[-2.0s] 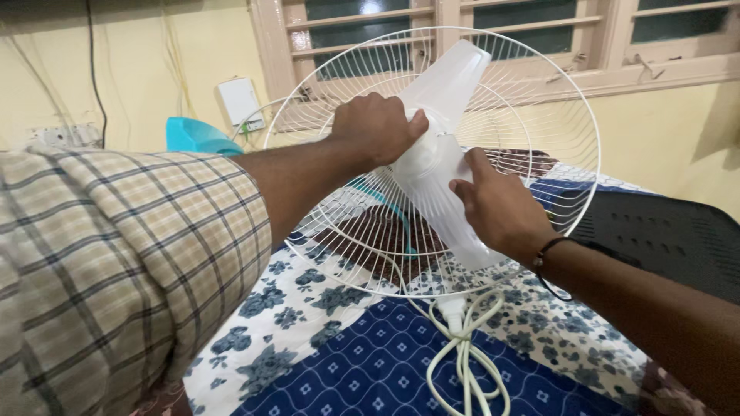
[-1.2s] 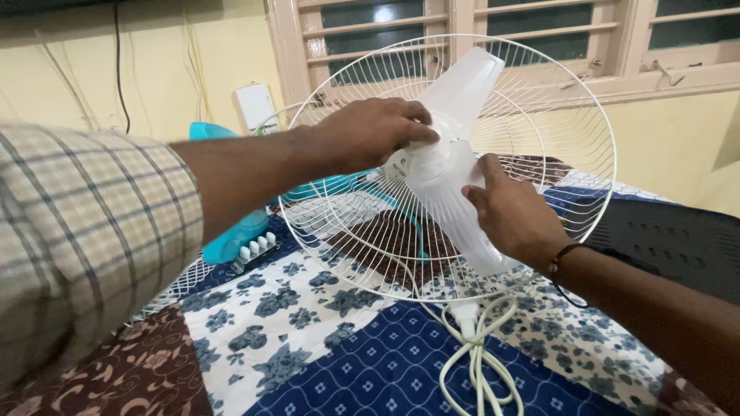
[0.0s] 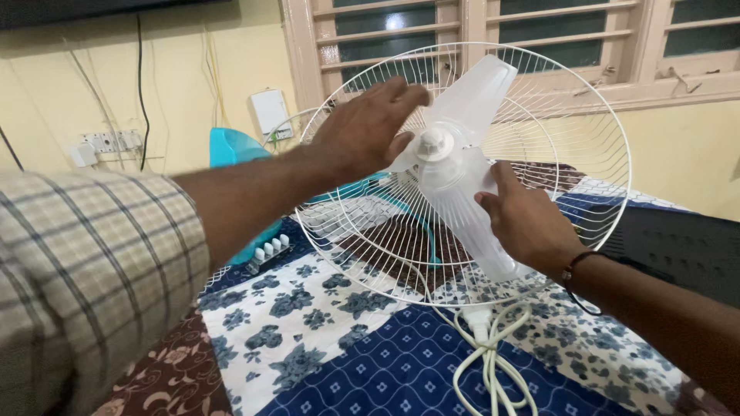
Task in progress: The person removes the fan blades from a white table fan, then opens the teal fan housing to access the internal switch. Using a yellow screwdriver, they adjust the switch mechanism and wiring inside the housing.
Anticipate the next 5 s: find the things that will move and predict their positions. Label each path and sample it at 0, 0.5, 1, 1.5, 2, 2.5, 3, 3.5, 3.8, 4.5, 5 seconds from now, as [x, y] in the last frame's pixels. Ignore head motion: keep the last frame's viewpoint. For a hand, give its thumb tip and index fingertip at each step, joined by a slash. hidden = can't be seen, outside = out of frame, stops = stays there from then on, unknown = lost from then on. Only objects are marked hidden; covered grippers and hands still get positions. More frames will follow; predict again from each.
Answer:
left hand: [409, 140]/[421, 106] [422, 155]/[438, 138] [445, 140]/[417, 133] [441, 122]/[411, 149] [412, 142]/[453, 128] [421, 152]/[446, 141] [440, 153]/[430, 140] [444, 145]/[422, 144] [433, 165]/[428, 127] [441, 152]/[416, 135] [446, 131]/[412, 150]

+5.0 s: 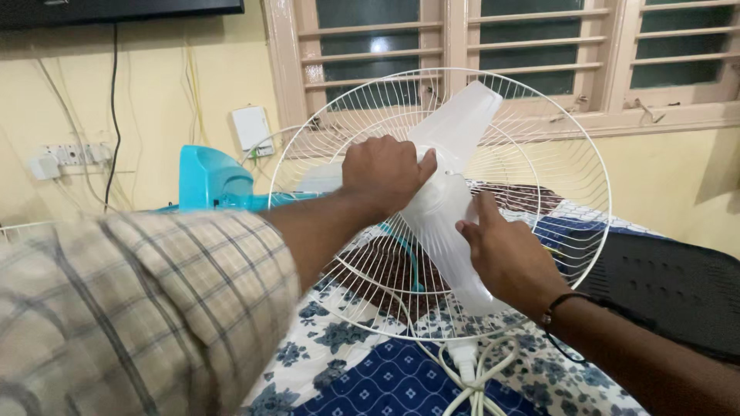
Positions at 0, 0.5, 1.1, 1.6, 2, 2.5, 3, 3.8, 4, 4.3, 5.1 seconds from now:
left hand: [437, 156]/[402, 175] [430, 167]/[398, 161] [435, 178]/[405, 163] [433, 154]/[403, 178] [435, 154]/[394, 178] [418, 181]/[422, 158] [434, 165]/[404, 168] [411, 182]/[441, 170] [408, 179]/[436, 174] [421, 182]/[421, 163] [364, 249]/[337, 224]
right hand: [464, 225]/[477, 215] [464, 224]/[477, 213] [466, 226]/[481, 219] [464, 231]/[478, 220] [461, 229]/[480, 219] [463, 228]/[480, 217] [465, 229]/[480, 219] [465, 227]/[480, 215] [463, 226]/[480, 211] [462, 226]/[478, 211] [466, 192]/[494, 174]

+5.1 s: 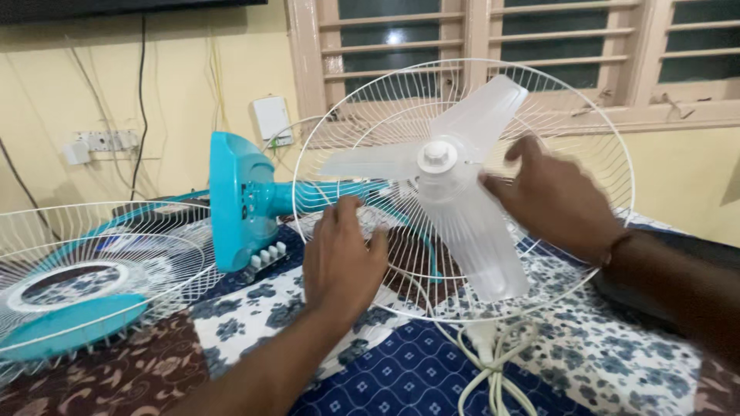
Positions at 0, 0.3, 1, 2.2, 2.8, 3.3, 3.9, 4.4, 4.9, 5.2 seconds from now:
translucent three-blade fan rotor: [444, 171] [444, 171] [435, 166] [437, 167] [433, 171] stops
left hand: [381, 230]/[355, 205] [347, 244]/[283, 216] [331, 247]/[287, 223] [370, 236]/[369, 220] [405, 254]/[376, 243] [391, 249]/[377, 240] [387, 248]/[370, 236] [386, 249]/[370, 238] [386, 248]/[372, 246] [389, 248]/[374, 244]
right hand: [484, 177]/[513, 161] [426, 122]/[450, 126] [432, 158]/[434, 147] [487, 73]/[484, 75] [421, 165]/[445, 149] [433, 166]/[444, 151] [499, 132]/[518, 129] [416, 165]/[442, 148] [423, 165]/[440, 156] [431, 166]/[431, 150]

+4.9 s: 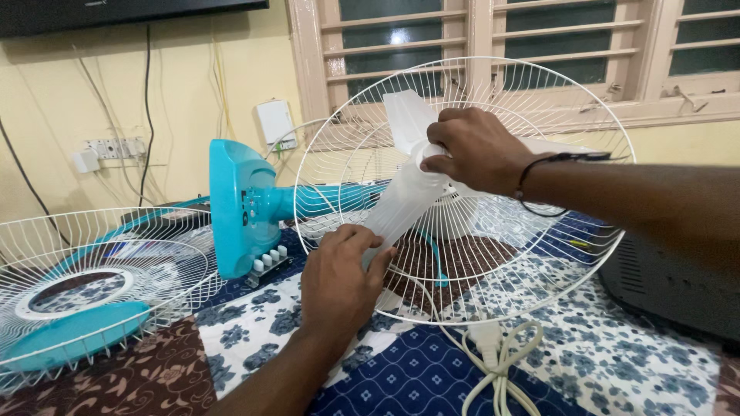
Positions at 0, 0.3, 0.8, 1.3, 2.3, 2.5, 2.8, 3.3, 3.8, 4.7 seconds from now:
left hand: [392, 252]/[377, 251] [394, 252]/[379, 248] [390, 240]/[377, 241] [393, 252]/[381, 227] stops
right hand: [427, 167]/[444, 158] [435, 168]/[435, 152] [485, 158]/[485, 150] [422, 140]/[458, 149] [422, 168]/[434, 153] [430, 145]/[436, 132] [446, 94]/[469, 134] [412, 147]/[445, 136] [417, 157]/[438, 143] [451, 142]/[460, 121]

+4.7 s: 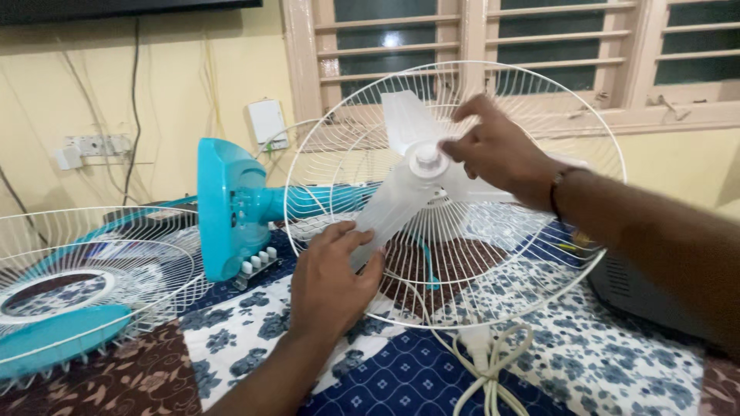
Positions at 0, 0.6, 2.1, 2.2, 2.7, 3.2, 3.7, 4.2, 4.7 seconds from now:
white blade-locking knob: [428, 158] [426, 165] [434, 159] [438, 161] [440, 149] [439, 154] [442, 153] [437, 157] [447, 154]
translucent three-blade fan rotor: [429, 171] [423, 179] [439, 171] [445, 172] [452, 164] stops
left hand: [380, 252]/[370, 232] [402, 265]/[371, 239] [410, 173]/[394, 136] [434, 164]/[423, 129] [457, 157]/[413, 155] [461, 138]/[422, 159] [463, 148]/[420, 159] [441, 151]/[435, 158] [469, 178]/[467, 149]
right hand: [445, 146]/[455, 126] [398, 156]/[455, 176] [521, 160]/[544, 134] [522, 174]/[534, 148] [521, 187]/[537, 153] [517, 191]/[537, 158] [517, 192]/[526, 154] [515, 198]/[526, 156] [518, 199]/[530, 159]

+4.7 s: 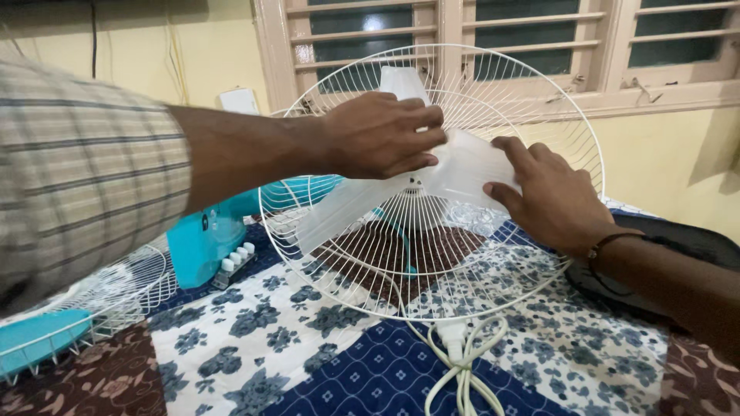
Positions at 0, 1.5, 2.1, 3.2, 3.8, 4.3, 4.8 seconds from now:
white blade-locking knob: [414, 143] [405, 144] [406, 146] [392, 147] stops
translucent three-blade fan rotor: [422, 157] [418, 156] [416, 161] [397, 160] stops
black perforated plastic panel: [659, 266] [659, 266] [659, 266] [659, 266] [650, 272] [586, 250] [586, 250]
left hand: [437, 168]/[435, 138] [431, 140]/[390, 148] [426, 136]/[393, 148] [245, 259]/[235, 262] [290, 253]/[266, 241] [278, 247]/[250, 240] [202, 235]/[162, 221]
right hand: [487, 188]/[499, 147] [485, 190]/[499, 149] [484, 192]/[498, 150] [583, 210]/[625, 201] [540, 240]/[562, 241] [556, 230]/[625, 216] [532, 263]/[542, 272]

